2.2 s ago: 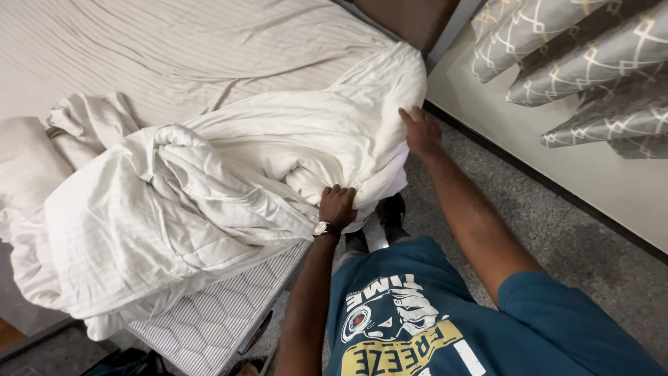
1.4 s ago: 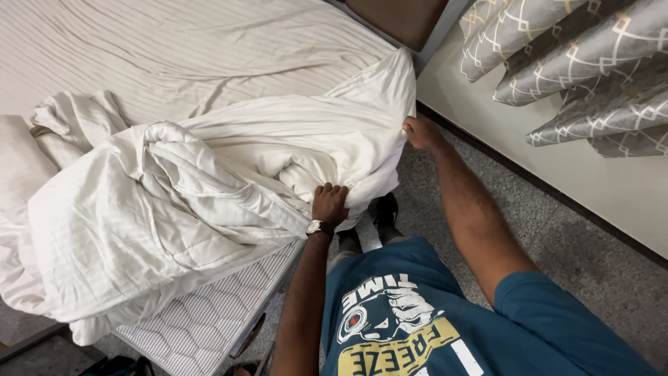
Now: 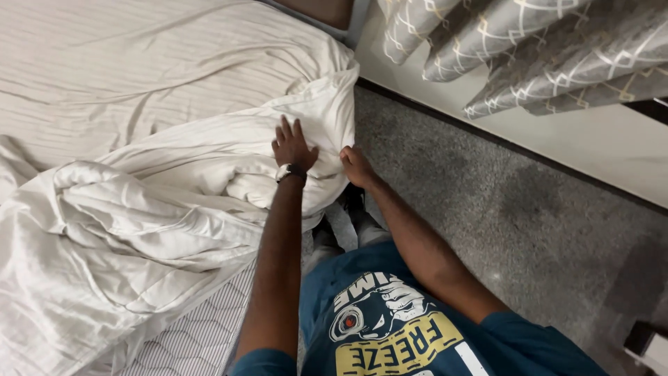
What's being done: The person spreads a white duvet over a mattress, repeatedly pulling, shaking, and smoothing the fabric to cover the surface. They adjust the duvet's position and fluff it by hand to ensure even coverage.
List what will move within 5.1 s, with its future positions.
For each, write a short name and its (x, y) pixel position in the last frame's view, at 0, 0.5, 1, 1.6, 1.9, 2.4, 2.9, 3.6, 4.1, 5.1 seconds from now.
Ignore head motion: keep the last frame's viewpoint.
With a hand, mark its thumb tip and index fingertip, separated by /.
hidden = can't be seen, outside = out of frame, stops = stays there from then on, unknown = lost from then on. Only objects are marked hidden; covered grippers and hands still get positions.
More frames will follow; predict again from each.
white duvet: (157, 219) (152, 227) (152, 237) (144, 233) (142, 234) (144, 245) (145, 247) (149, 238) (148, 231) (153, 241)
left hand: (316, 150)/(296, 121) (305, 165)/(300, 157) (326, 167)/(326, 163) (323, 187)/(324, 184) (310, 210)/(312, 202) (316, 241)/(314, 236) (307, 252)/(304, 250) (287, 218)/(265, 202) (321, 211)/(324, 195) (302, 236)/(307, 238)
right hand: (342, 153)/(342, 160) (335, 157)/(337, 161) (342, 140)/(327, 130) (340, 160)/(338, 156) (330, 179)/(329, 178) (328, 193)/(316, 182) (344, 183)/(341, 177) (335, 173)/(329, 166) (350, 175)/(334, 154) (361, 183)/(353, 185)

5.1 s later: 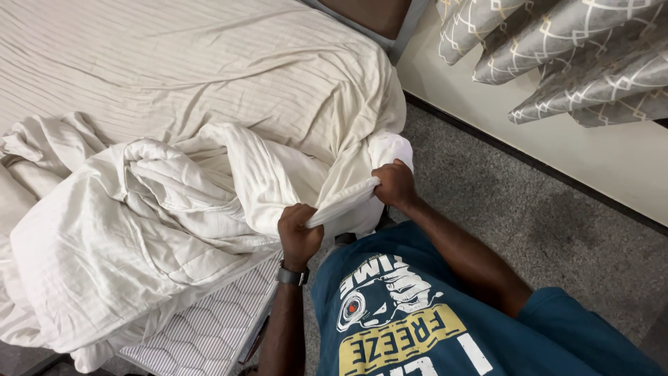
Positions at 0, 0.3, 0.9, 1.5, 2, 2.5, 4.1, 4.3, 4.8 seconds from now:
white duvet: (177, 204) (177, 206) (177, 207) (178, 217) (176, 227) (183, 221) hidden (151, 249) (171, 230)
left hand: (317, 219)/(322, 220) (311, 220)/(308, 228) (339, 206)/(285, 181) (366, 204)/(309, 171) (364, 202)/(321, 165) (285, 210)/(245, 205) (143, 287)/(88, 307) (128, 325)/(121, 328) (282, 225)/(232, 239)
right hand: (380, 181)/(372, 181) (378, 192)/(380, 202) (363, 177)/(359, 179) (341, 250)/(330, 191) (354, 207)/(363, 154) (324, 158)/(329, 124) unknown

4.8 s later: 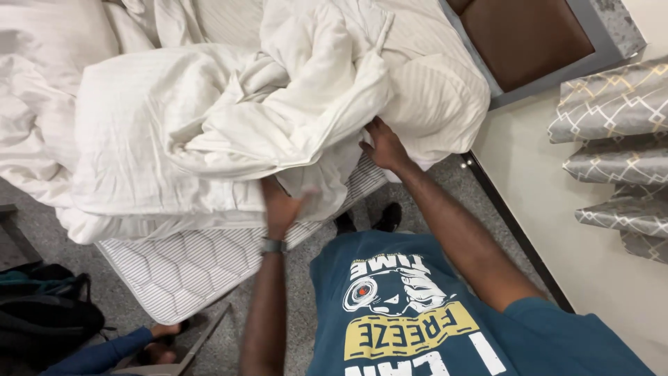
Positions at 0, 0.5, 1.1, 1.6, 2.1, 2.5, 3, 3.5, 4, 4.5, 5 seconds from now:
white duvet: (214, 120) (219, 116) (203, 108) (194, 137) (160, 134) (151, 153) (179, 181) (196, 185) (152, 183) (136, 169) (143, 165)
striped bed sheet: (428, 84) (443, 88) (408, 107) (386, 89) (386, 89) (386, 89) (386, 89) (368, 128) (340, 126) (332, 124) (342, 120)
left hand: (318, 186)/(261, 166) (320, 114)/(288, 69) (278, 86)/(240, 56) (283, 170)/(244, 178) (204, 155)/(205, 160) (179, 161)/(169, 171) (240, 218)/(229, 231) (268, 232)/(272, 229) (278, 309)/(280, 303) (216, 299)/(210, 298) (211, 226)/(189, 230)
right hand: (360, 141)/(360, 116) (382, 137)/(377, 99) (475, 213)/(473, 209) (338, 161)/(349, 127) (289, 104)/(296, 94) (291, 133)/(292, 128) (270, 207)/(252, 198) (263, 192)/(249, 193) (241, 151)/(228, 153) (242, 164)/(231, 162) (238, 210)/(227, 174)

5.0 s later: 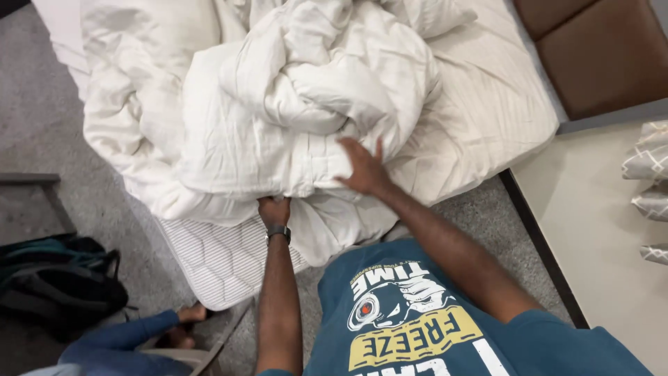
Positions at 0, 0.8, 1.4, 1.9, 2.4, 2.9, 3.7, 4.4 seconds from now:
white duvet: (266, 110) (290, 96) (314, 73) (317, 78) (328, 92) (344, 84) (345, 90) (354, 87)
striped bed sheet: (470, 115) (427, 177) (558, 94) stops
left hand: (290, 190)/(267, 188) (258, 304)/(252, 309) (233, 168)/(222, 178) (265, 170)/(252, 185) (263, 131)/(238, 145) (396, 166)/(389, 151) (282, 159)/(261, 150) (393, 196)/(398, 188)
right hand: (338, 178)/(339, 140) (358, 135)/(348, 120) (454, 69)/(453, 62) (434, 150)/(438, 109) (412, 186)/(411, 153) (445, 96)/(444, 62) (473, 110)/(501, 93) (454, 128)/(465, 95)

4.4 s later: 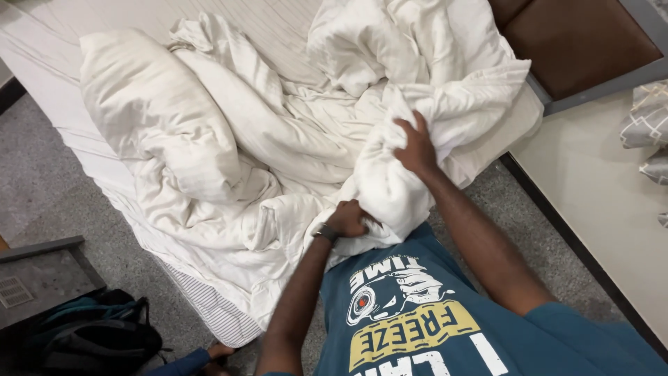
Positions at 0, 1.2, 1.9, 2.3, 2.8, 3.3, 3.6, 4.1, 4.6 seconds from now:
white duvet: (297, 141) (300, 135) (295, 131) (288, 128) (263, 146) stops
small white towel: hidden hidden (357, 165) (354, 160) (358, 160) (360, 137) (355, 132) (374, 111) (338, 136)
white remote control: hidden hidden (374, 145) (374, 145) (366, 145) (378, 114) (437, 70) outside outside
left hand: (365, 226)/(370, 217) (339, 179)/(335, 170) (346, 194)/(342, 196) (352, 174)/(338, 164) (362, 171)/(362, 164) (353, 142)/(354, 126) (335, 131)/(338, 111) (329, 121)/(345, 99) (307, 148)/(310, 121)
right hand: (396, 152)/(395, 121) (441, 175)/(441, 165) (395, 154)/(400, 151) (386, 150)/(382, 140) (364, 157)/(365, 140) (379, 124)/(370, 109) (437, 83)/(438, 65) outside outside

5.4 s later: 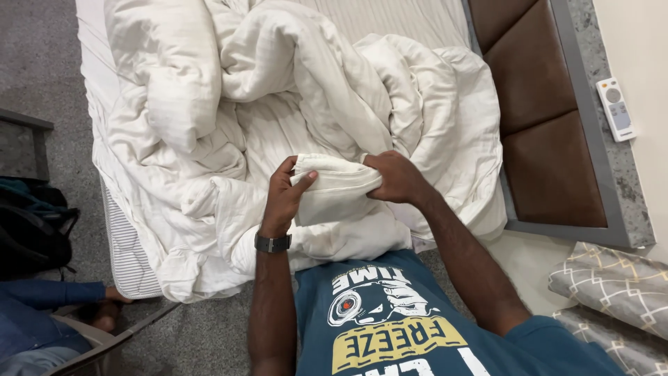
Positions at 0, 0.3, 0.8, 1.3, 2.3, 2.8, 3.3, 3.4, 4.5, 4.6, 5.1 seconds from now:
white duvet: (287, 131) (287, 131) (287, 131) (287, 131) (287, 131) (287, 131) (287, 131) (287, 131) (295, 159) (289, 142) (293, 124)
small white towel: (334, 188) (362, 161) (366, 194) (369, 199) (373, 191) (426, 90) (390, 15) stops
left hand: (315, 175)/(312, 161) (316, 195)/(314, 184) (325, 192)/(317, 204) (341, 212)/(335, 192) (344, 179)/(330, 164) (379, 82)/(354, 54) (312, 114)/(307, 111) (272, 186)/(267, 184) (161, 180)/(165, 180) (121, 152)/(129, 150) (228, 119)/(192, 111)
right hand: (369, 194)/(366, 172) (380, 177)/(379, 167) (406, 173)/(423, 177) (417, 186)/(421, 189) (416, 187)/(424, 158) (488, 74)/(509, 43) (440, 102)/(444, 98) (424, 157)/(444, 139) (424, 114)/(444, 115) (427, 69)/(442, 65) (348, 196)/(365, 166)

